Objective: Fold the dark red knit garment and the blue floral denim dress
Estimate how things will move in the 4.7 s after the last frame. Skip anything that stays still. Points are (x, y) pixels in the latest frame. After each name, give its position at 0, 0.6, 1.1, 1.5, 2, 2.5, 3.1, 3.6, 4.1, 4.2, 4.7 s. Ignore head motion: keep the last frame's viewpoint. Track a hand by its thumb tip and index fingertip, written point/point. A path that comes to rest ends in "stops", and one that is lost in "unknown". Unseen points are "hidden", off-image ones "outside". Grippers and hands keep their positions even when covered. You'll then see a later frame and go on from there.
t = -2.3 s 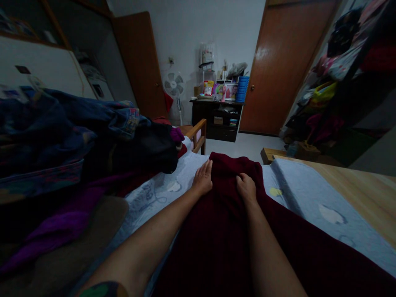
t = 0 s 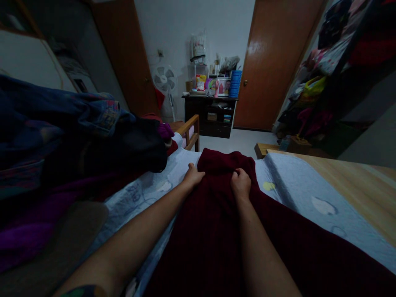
left hand: (204, 174)/(197, 166) (204, 170)/(206, 168) (203, 163)/(204, 164) (201, 165)/(203, 159) (219, 170)/(218, 162) (221, 169)/(217, 162) (221, 172)/(217, 162) (221, 172)/(217, 162) (217, 170)/(217, 162) (218, 170)/(217, 162) (206, 165)/(207, 157)
right hand: (236, 173)/(233, 170) (235, 173)/(234, 170) (236, 173)/(233, 170) (234, 174)/(232, 170) (234, 175)/(232, 171) (231, 170)/(231, 170) (231, 173)/(226, 165) (227, 169)/(225, 155) (219, 179)/(222, 171) (217, 180)/(221, 172) (218, 183)/(221, 172)

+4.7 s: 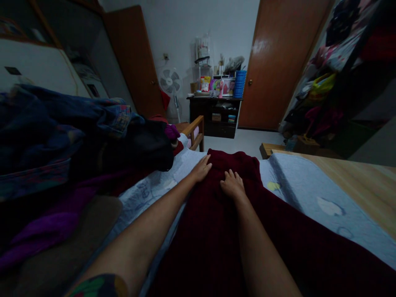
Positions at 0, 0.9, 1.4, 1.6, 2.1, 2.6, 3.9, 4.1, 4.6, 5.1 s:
dark red knit garment: (218, 222) (218, 223) (217, 220) (218, 219) (217, 219) (218, 218) (232, 237) (234, 238) (236, 246) (235, 254)
left hand: (210, 165)/(212, 157) (192, 179)/(192, 180) (209, 159)/(209, 149) (223, 163)/(220, 155) (222, 163)/(216, 154) (221, 162)/(216, 153) (225, 176)/(223, 168) (222, 174)/(222, 171) (229, 181)/(224, 173) (217, 185)/(221, 177)
right hand: (222, 182)/(226, 172) (222, 182)/(225, 172) (222, 182)/(225, 172) (222, 182)/(226, 171) (223, 181)/(228, 172) (222, 181)/(229, 172) (271, 208)/(279, 195) (288, 217)/(295, 209) (315, 240)/(297, 223) (316, 271)/(291, 241)

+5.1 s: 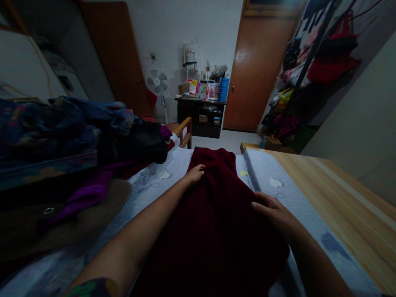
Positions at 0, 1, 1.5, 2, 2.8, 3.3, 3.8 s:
dark red knit garment: (213, 213) (215, 227) (218, 237) (215, 244) (218, 218) (219, 212) (216, 214)
left hand: (202, 173)/(206, 167) (251, 287)/(256, 225) (239, 250)/(252, 235) outside/(275, 277) (207, 175)/(209, 172) (217, 174)/(214, 168) unknown
right hand: (251, 203)/(244, 196) (272, 230)/(268, 214) (260, 268)/(269, 218) (267, 264)/(260, 228) (306, 229)/(301, 211) (289, 223)/(290, 216) (246, 245)/(238, 234)

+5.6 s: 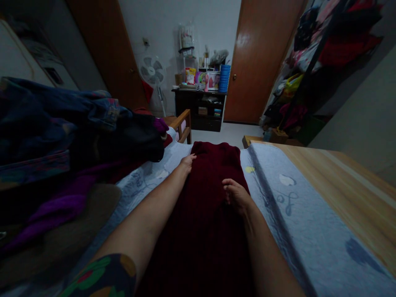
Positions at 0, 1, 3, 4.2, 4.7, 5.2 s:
dark red knit garment: (207, 210) (207, 216) (209, 244) (209, 253) (210, 253) (212, 258)
left hand: (198, 156)/(197, 151) (200, 162)/(199, 159) (199, 208)/(202, 194) (198, 278)/(199, 229) outside/(191, 235) outside/(189, 262)
right hand: (225, 190)/(224, 183) (223, 197)/(225, 185) (217, 213)/(221, 208) (220, 256)/(221, 232) (220, 280)/(226, 240) outside/(235, 243)

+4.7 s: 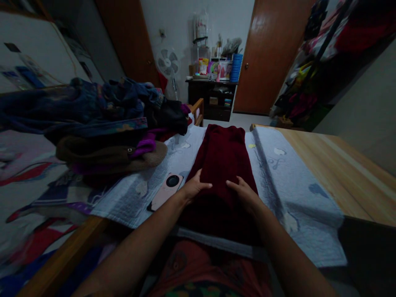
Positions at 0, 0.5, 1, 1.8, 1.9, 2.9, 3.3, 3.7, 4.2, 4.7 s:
left hand: (214, 187)/(210, 168) (213, 200)/(209, 177) (203, 214)/(212, 188) (202, 205)/(207, 201) (201, 207)/(204, 201) (207, 222)/(213, 217) (209, 224)/(216, 219) (211, 237)/(220, 225) (211, 174)/(216, 176) (212, 143)/(211, 140)
right hand: (226, 182)/(230, 174) (228, 195)/(235, 175) (230, 218)/(225, 188) (221, 219)/(213, 201) (218, 217)/(213, 200) (224, 195)/(219, 190) (225, 198)/(220, 193) (216, 185)/(215, 191) (208, 185)/(208, 172) (218, 143)/(213, 142)

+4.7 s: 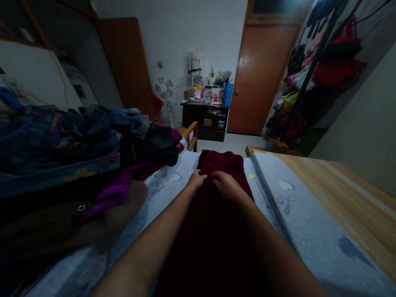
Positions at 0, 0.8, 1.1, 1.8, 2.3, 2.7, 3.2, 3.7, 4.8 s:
dark red knit garment: (215, 214) (216, 201) stops
left hand: (208, 176)/(205, 171) (214, 159)/(213, 161) (215, 160)/(214, 159) (215, 154)/(212, 153) (210, 156)/(210, 155) (211, 157)/(211, 154) (216, 170)/(214, 162) (219, 166)/(217, 158) (218, 181)/(219, 173)
right hand: (215, 180)/(209, 178) (212, 182)/(211, 175) (212, 182)/(211, 174) (208, 184)/(208, 175) (202, 187)/(208, 177) (203, 188)/(209, 177) (203, 188)/(209, 177) (203, 187)/(209, 177) (227, 178)/(223, 170)

